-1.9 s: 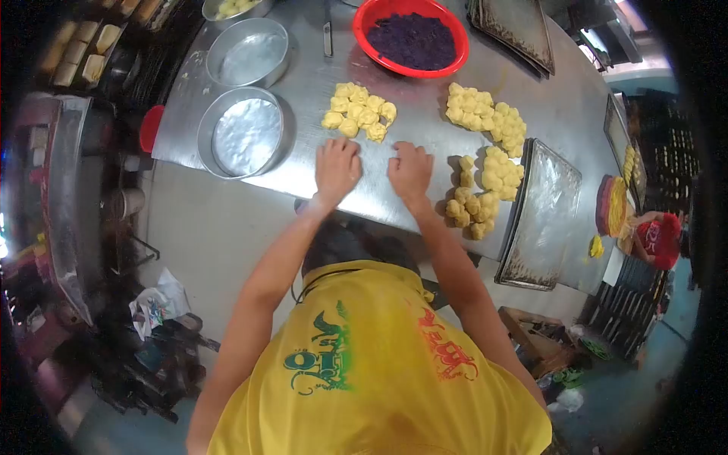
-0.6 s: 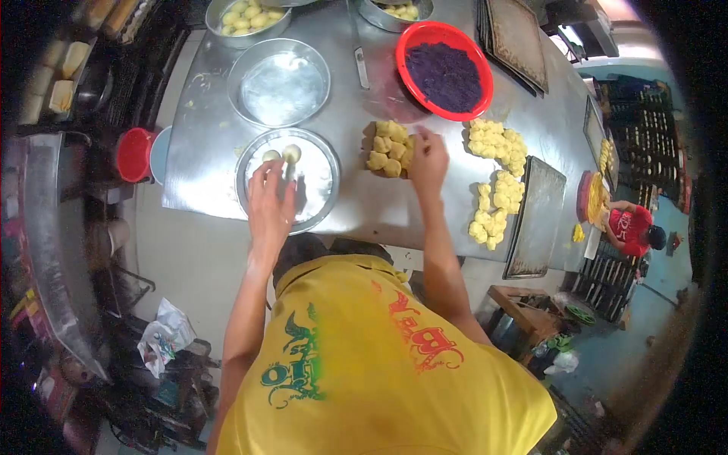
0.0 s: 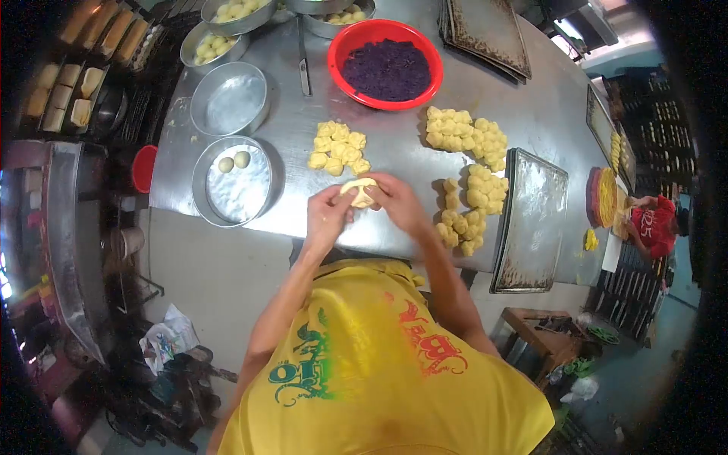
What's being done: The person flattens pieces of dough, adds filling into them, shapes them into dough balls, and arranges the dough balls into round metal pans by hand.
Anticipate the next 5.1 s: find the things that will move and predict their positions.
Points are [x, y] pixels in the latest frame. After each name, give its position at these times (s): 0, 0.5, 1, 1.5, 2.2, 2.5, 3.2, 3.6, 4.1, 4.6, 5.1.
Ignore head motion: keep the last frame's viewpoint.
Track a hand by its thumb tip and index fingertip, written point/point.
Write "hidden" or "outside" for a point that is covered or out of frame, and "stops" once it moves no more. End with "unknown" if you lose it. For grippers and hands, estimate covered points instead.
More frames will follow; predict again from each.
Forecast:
yellow dough piece: [359, 192] [322, 160] [355, 171] [371, 212] stops
yellow dough piece: hidden hidden hidden hidden hidden hidden [350, 137] [295, 112] [311, 139] [337, 165] [367, 199]
yellow dough piece: hidden hidden hidden hidden hidden hidden hidden [366, 127] [357, 140] stops
left hand: [355, 192]/[358, 191] [326, 165]/[326, 156] [349, 174]/[356, 160] [372, 227]/[371, 207] [366, 221]/[370, 207] [338, 212]/[340, 199] [338, 134]/[343, 121] [298, 115]/[299, 104] [305, 137]/[309, 133] [329, 167]/[340, 156] [357, 199]/[357, 180]
right hand: [368, 187]/[361, 179] [381, 74]/[379, 68] [361, 170]/[363, 163] [374, 214]/[375, 199] [384, 216]/[386, 217] [344, 179]/[351, 175] [351, 139]/[351, 132] [364, 115]/[366, 109] [366, 82]/[364, 76] [350, 163]/[352, 147] [369, 206]/[368, 192]

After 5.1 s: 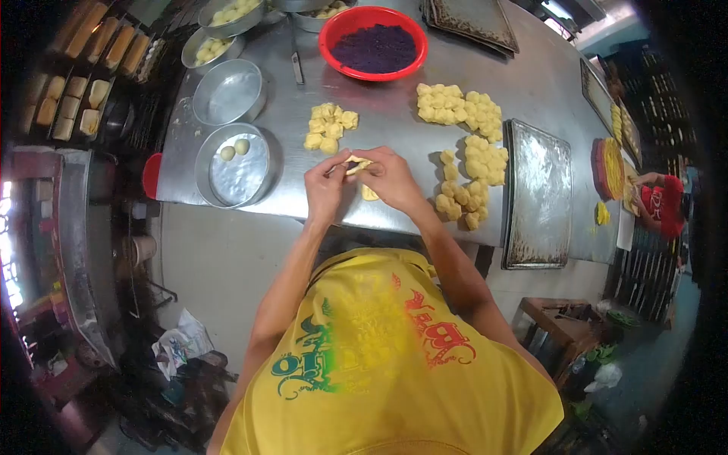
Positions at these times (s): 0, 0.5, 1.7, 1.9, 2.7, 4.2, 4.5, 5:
yellow dough piece: [370, 192] [370, 192] hidden hidden hidden [252, 154] stops
yellow dough piece: [358, 165] [372, 170] hidden hidden hidden hidden hidden [223, 167]
left hand: [349, 166]/[349, 149] [365, 159]/[369, 154] [359, 157]/[358, 148] [338, 190]/[347, 180] [332, 184]/[340, 177] [217, 170]/[213, 160] [219, 167]/[211, 154] [299, 122]/[302, 120]
right hand: [360, 170]/[358, 158] [376, 165]/[376, 161] [380, 144]/[384, 141] [395, 184]/[393, 173] [393, 166]/[392, 157] [245, 153]/[244, 143] [245, 140]/[249, 131] [308, 120]/[312, 115]

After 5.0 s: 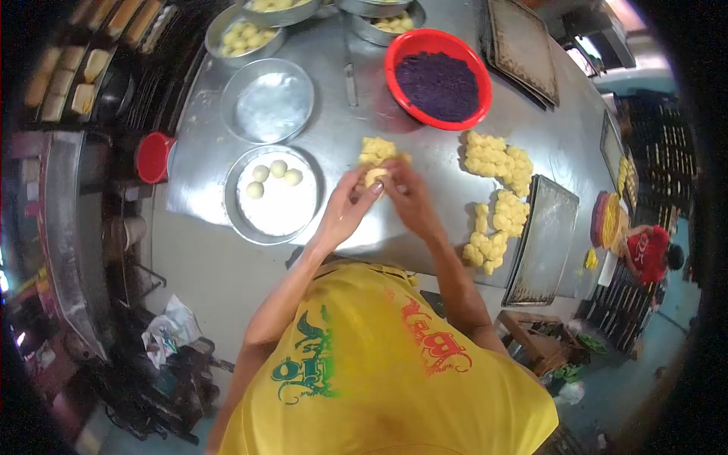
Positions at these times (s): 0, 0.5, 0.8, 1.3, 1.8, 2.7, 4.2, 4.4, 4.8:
yellow dough piece: [377, 176] [353, 165] [364, 158] [399, 207] [410, 228] stops
yellow dough piece: [402, 160] [402, 160] [402, 160] [402, 160] [402, 160] [414, 160] [411, 205] [427, 210] [433, 200]
left hand: [376, 183]/[374, 175] [362, 164]/[364, 159] [365, 162]/[367, 151] [397, 212]/[401, 199] [410, 227]/[413, 219] [385, 205]/[385, 194] [403, 214]/[408, 197] [428, 221]/[430, 204] [427, 204]/[437, 195]
right hand: [381, 178]/[383, 168] [418, 92]/[413, 88] [432, 81]/[434, 71] [404, 207]/[403, 196] [418, 228]/[416, 220] [414, 158]/[420, 148] [415, 205]/[413, 195] [434, 209]/[432, 197] [439, 201]/[438, 196]

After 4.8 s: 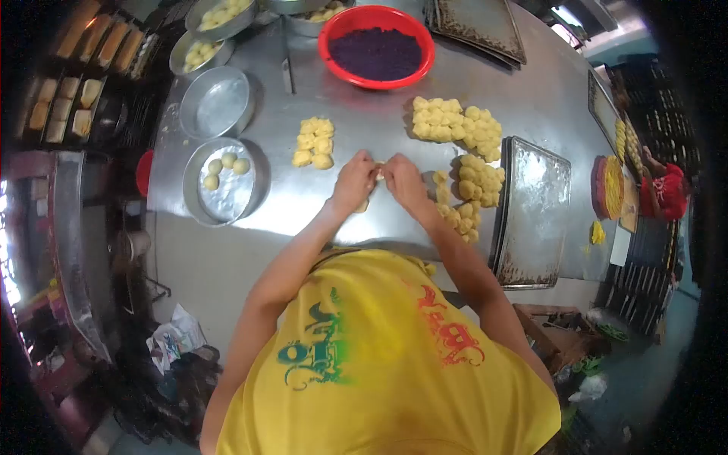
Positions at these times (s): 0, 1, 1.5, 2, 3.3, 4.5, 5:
yellow dough piece: [362, 206] [389, 216] hidden hidden [259, 190] [219, 214] [219, 214]
yellow dough piece: [379, 172] hidden hidden hidden [209, 197] stops
left hand: [369, 175]/[379, 164] [318, 211]/[316, 205] [338, 189]/[342, 178] [335, 218]/[343, 209] [209, 206]/[203, 194] [181, 199]/[177, 188] [204, 194]/[197, 183]
right hand: [385, 172]/[384, 167] [385, 207]/[390, 201] [374, 177]/[374, 165] [367, 208]/[366, 198] [258, 196]/[260, 182] [218, 171]/[216, 158] [234, 171]/[228, 158]

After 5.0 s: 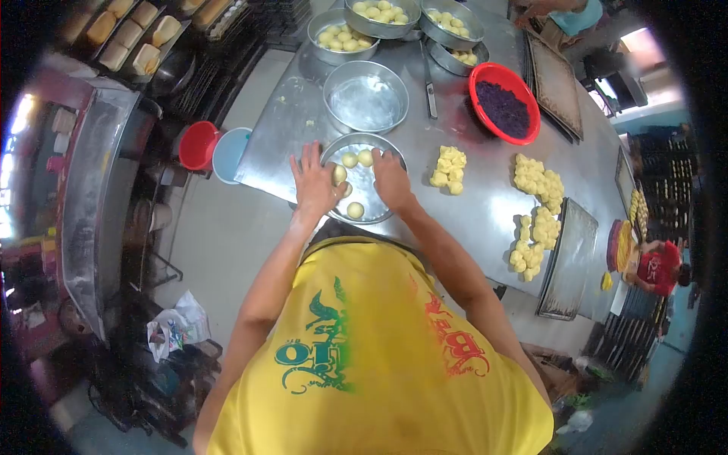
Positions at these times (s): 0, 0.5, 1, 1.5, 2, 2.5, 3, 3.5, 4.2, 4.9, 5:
yellow dough piece: hidden hidden hidden hidden hidden [467, 212] [493, 187] [462, 177] [469, 191] [491, 220] [484, 220]
left hand: [341, 184]/[333, 170] [309, 180]/[305, 171] [319, 189]/[315, 185] [332, 186]/[335, 172] [345, 194]/[347, 179] [468, 207]/[481, 195] [500, 184]/[493, 185] [472, 178]/[464, 168] [471, 192]/[472, 182] [490, 216]/[495, 209] [483, 222]/[490, 215]
right hand: [381, 172]/[377, 157] [354, 211]/[357, 200] [343, 194]/[348, 179] [348, 208]/[352, 194] [431, 175]/[433, 171] [469, 211]/[462, 204] [502, 185]/[494, 181] [508, 116]/[508, 113] [476, 194]/[470, 187] [498, 223]/[493, 216] [491, 227]/[487, 219]

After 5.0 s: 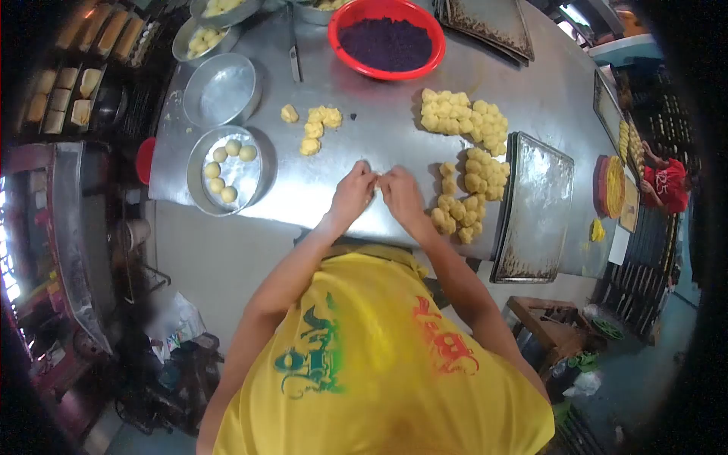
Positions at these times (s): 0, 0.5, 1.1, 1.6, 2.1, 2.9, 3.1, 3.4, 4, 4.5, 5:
yellow dough piece: [309, 147] [309, 147] [294, 163] [288, 183] [320, 187] [322, 169] [309, 171] [301, 176] [313, 179] [312, 179] hidden
left hand: [370, 183]/[378, 173] [343, 189]/[347, 171] [281, 185]/[290, 184] [292, 188]/[295, 180] [321, 186]/[324, 180] [307, 170]/[322, 160] [299, 173]/[311, 160] [293, 179]/[300, 163] [303, 178]/[302, 170] [304, 183]/[303, 171] [305, 199]/[302, 188]
right hand: [387, 186]/[381, 177] [364, 128]/[371, 126] [294, 165]/[299, 168] [350, 169]/[351, 159] [379, 68]/[381, 60] [334, 161]/[333, 151] [316, 168]/[319, 164] [307, 179]/[306, 165] [323, 171]/[321, 165] [353, 163]/[350, 154] [396, 190]/[400, 186]

